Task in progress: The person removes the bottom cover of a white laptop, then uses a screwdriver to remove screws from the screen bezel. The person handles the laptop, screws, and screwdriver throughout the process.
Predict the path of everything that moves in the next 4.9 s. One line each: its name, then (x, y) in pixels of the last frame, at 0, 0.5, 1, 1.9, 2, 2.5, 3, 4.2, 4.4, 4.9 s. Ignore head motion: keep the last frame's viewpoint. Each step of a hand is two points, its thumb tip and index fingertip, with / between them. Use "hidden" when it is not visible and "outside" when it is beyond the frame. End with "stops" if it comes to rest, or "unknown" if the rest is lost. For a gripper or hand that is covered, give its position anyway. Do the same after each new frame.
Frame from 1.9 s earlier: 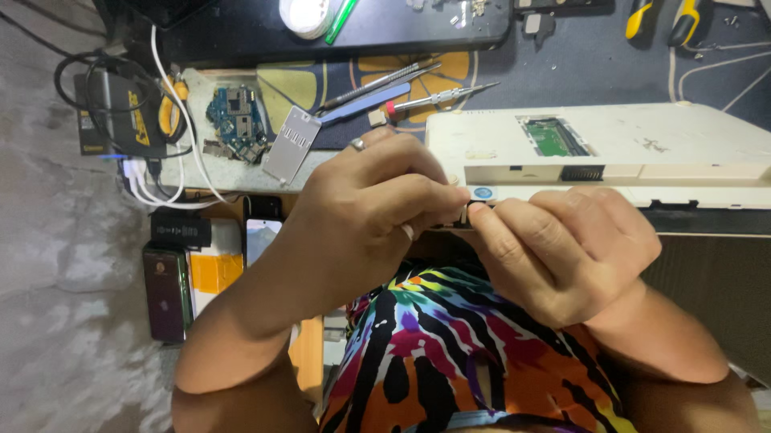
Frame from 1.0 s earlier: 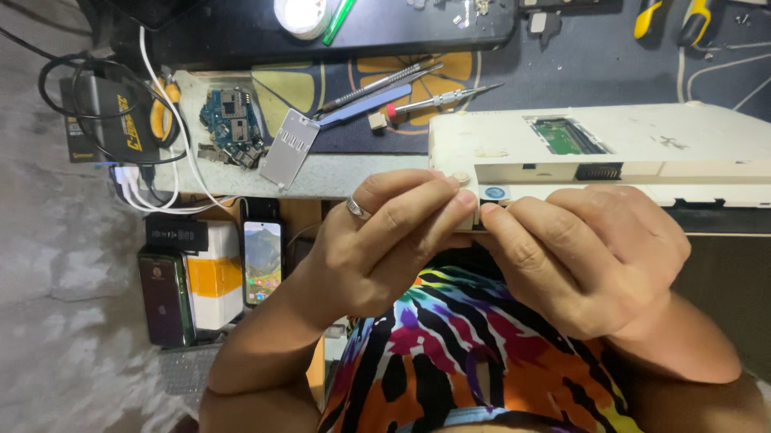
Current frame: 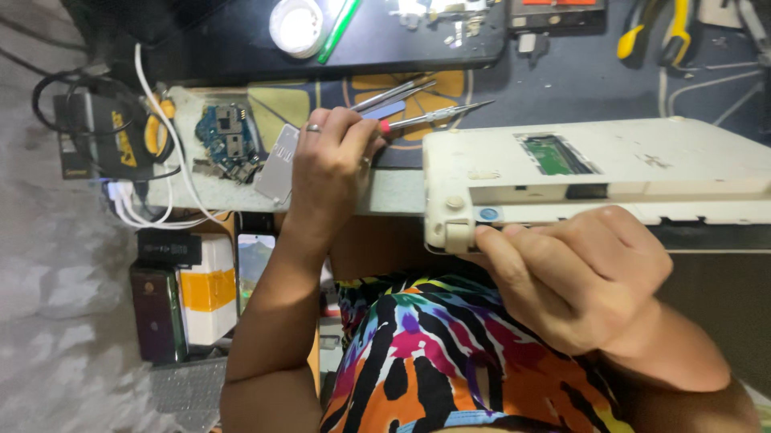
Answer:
white laptop: (602, 180) (659, 187) (638, 194) (606, 215) (608, 216) (604, 214) (599, 208) (581, 197) (576, 206) (568, 205)
small white hinge cover: (457, 237) hidden hidden (457, 204) (461, 205) (462, 204) (452, 195) (442, 193) (440, 196) (434, 204)
small white hinge cover: (416, 180) (479, 229) (427, 193) (664, 249) (659, 245) (639, 251) (647, 250) hidden hidden hidden
left hand: (377, 147)/(372, 135) (508, 220)/(489, 214) (435, 200)/(412, 185) (637, 234)/(679, 229) (632, 237)/(670, 231) (621, 245)/(643, 235) (636, 250)/(656, 237) (731, 304)/outside outside outside
right hand: (498, 238)/(481, 232) (484, 248)/(473, 212) (726, 253)/(766, 231) (669, 315)/outside (668, 314)/outside (678, 324)/outside (670, 313)/(729, 270) (664, 315)/outside (673, 295)/(767, 284) (664, 289)/(770, 284)

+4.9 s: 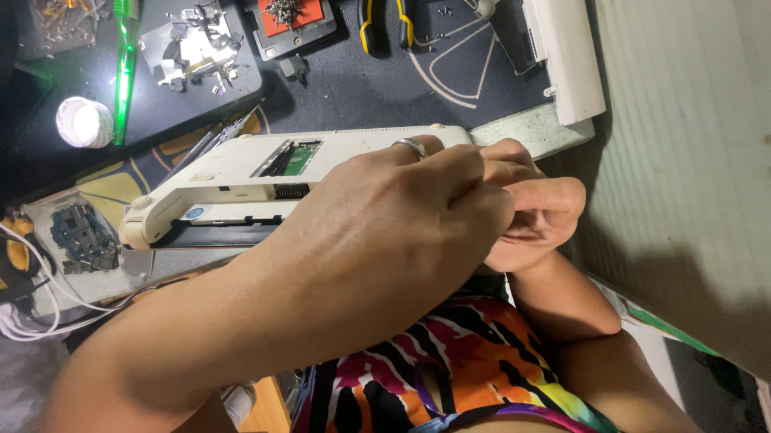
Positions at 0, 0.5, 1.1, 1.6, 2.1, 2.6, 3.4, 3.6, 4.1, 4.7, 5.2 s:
white laptop: (311, 180) (314, 179) (315, 164) (316, 169) (316, 184) (307, 188) (315, 183) (318, 178) (319, 176) (313, 178) (308, 169)
small white hinge cover: (136, 231) (137, 227) (134, 197) (118, 202) (130, 222) (139, 236) (139, 231) (145, 232) (148, 233) (141, 233) (148, 235)
small white hinge cover: hidden hidden hidden hidden (489, 223) (465, 248) (459, 238) (458, 229) (458, 226) (468, 226) (442, 217)
left hand: (472, 242)/(469, 221) (466, 248)/(451, 233) (465, 244)/(480, 200) (476, 242)/(475, 196) (209, 209)/(172, 179) (116, 197)/(190, 166) (433, 260)/(440, 217) (446, 250)/(448, 209) (445, 248)/(445, 213) (439, 243)/(454, 212) (439, 225)/(460, 188)
right hand: (442, 221)/(496, 186) (452, 221)/(505, 190) (459, 214)/(510, 177) (466, 193)/(510, 179) (439, 246)/(489, 198) (422, 260)/(481, 221) (454, 258)/(494, 201) (448, 250)/(496, 201) (436, 241)/(489, 201) (440, 236)/(494, 204) (434, 247)/(486, 197)

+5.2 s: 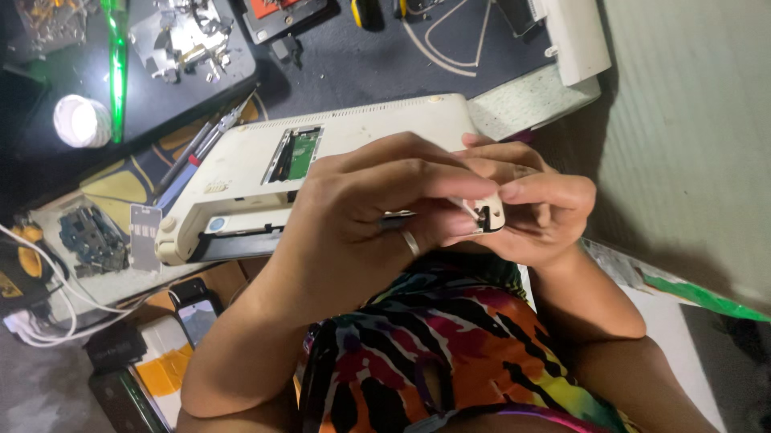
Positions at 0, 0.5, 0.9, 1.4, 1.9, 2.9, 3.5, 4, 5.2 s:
white laptop: (319, 168) (325, 163) (330, 168) (333, 172) (331, 174) (324, 170) (326, 170) (328, 171) (337, 173)
small white hinge cover: (466, 208) (461, 199) (473, 207) hidden hidden hidden hidden (484, 208) (493, 212)
left hand: (463, 216)/(485, 177) (453, 201)/(475, 179) (442, 207)/(488, 187) (464, 227)/(494, 200) (459, 238)/(493, 214) (463, 208)/(502, 177) (474, 230)/(485, 211) (478, 222)/(477, 213) (470, 248)/(474, 213)
right hand: (455, 235)/(507, 181) (454, 237)/(503, 181) (461, 240)/(501, 185) (456, 239)/(505, 180) (453, 228)/(508, 186) (461, 237)/(518, 184) (456, 231)/(509, 177) (461, 234)/(516, 179) (477, 229)/(504, 193)

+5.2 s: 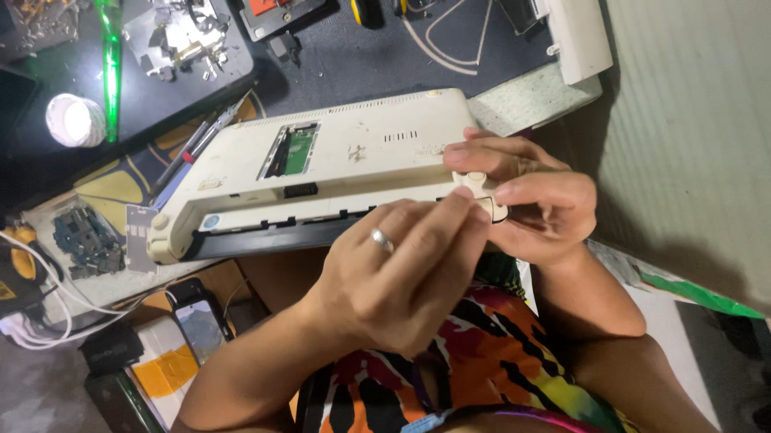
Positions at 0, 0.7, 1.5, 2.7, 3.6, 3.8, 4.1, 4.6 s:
white laptop: (328, 171) (324, 171) (347, 177) (289, 129) (291, 124) (293, 140) (316, 158) (326, 240)
small white hinge cover: (160, 249) (153, 251) (244, 297) hidden hidden hidden hidden (208, 274)
small white hinge cover: (484, 208) (484, 207) (494, 220) hidden hidden hidden hidden (389, 182)
left hand: (461, 244)/(465, 209) (455, 247)/(460, 217) (205, 212)/(206, 184) (207, 215)/(137, 181) (198, 206)/(127, 176) (160, 243)/(131, 196) (154, 248)/(180, 210) (193, 219)/(130, 192)
right hand: (470, 226)/(496, 188) (469, 215)/(491, 187) (474, 216)/(497, 186) (402, 102)/(431, 24) (419, 81)/(447, 17) (486, 59)/(460, 20) (559, 124)/(484, 30) (525, 239)/(496, 245)

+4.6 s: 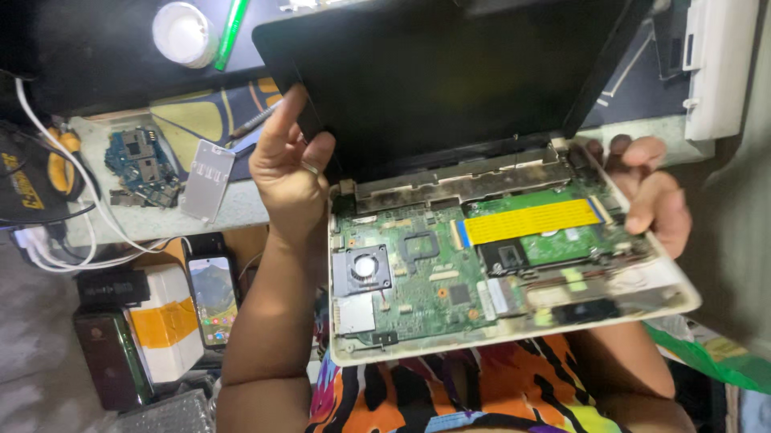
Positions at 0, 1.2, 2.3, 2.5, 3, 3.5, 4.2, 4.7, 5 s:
white laptop: (470, 186) (450, 184) (436, 179) (438, 176) (443, 191) (438, 180) (420, 191) (411, 183) (415, 191)
small white hinge cover: (346, 189) (328, 191) (320, 188) (324, 193) (329, 205) (331, 199) (323, 203) hidden hidden
small white hinge cover: (560, 146) (543, 166) (532, 151) (531, 155) (529, 170) (518, 158) (498, 175) hidden hidden
left hand: (333, 139)/(300, 93) (306, 122)/(290, 93) (289, 81)/(290, 77) (291, 88)/(294, 87) (278, 97)/(297, 110) (283, 97)/(297, 117) (287, 102)/(301, 123) (278, 155)/(289, 140) (297, 181)/(312, 176)
right hand: (655, 223)/(618, 227) (594, 57)/(617, 105) (586, 46)/(572, 80) (580, 47)/(566, 86) (601, 58)/(589, 96) (594, 49)/(580, 68) (428, 29)/(478, 34) (425, 86)/(477, 78) (446, 145)/(489, 121)

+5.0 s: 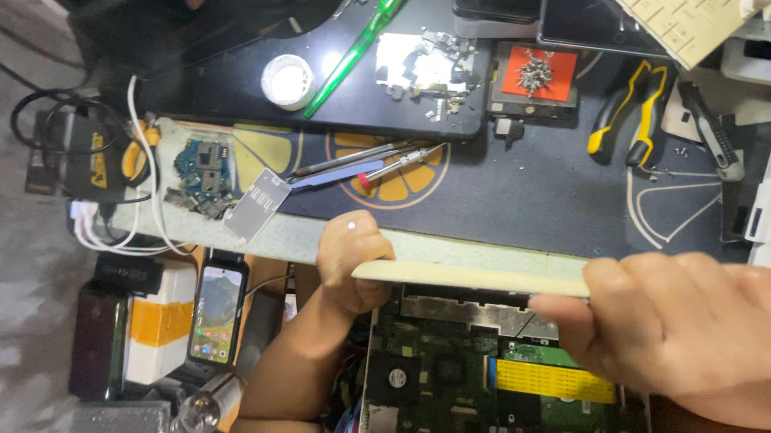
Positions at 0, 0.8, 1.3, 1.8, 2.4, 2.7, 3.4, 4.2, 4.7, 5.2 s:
white laptop: (506, 319) (517, 338) (516, 343) (508, 338) (508, 332) (505, 335) (509, 289) (510, 285) (505, 284) (503, 290)
silver screwdriver with red cap: (400, 164) (400, 164) (408, 172) (328, 199) (463, 400) (464, 363) (472, 363) (324, 203) (333, 200) (389, 176)
left hand: (380, 265)/(388, 255) (371, 198)/(367, 201) (381, 185)/(381, 174) (358, 202)/(340, 195) (432, 377)/(435, 361) (458, 360)/(459, 343) (463, 344)/(461, 332) (355, 191)/(364, 173) (365, 189)/(359, 167) (398, 169)/(397, 157)
right hand: (553, 282)/(608, 274) (544, 362)/(600, 329) (549, 374)/(597, 334) (538, 355)/(594, 326) (555, 307)/(605, 288) (561, 293)/(612, 288) (536, 115)/(576, 137) (499, 108)/(542, 131) (495, 110)/(539, 136) (486, 127)/(524, 145)

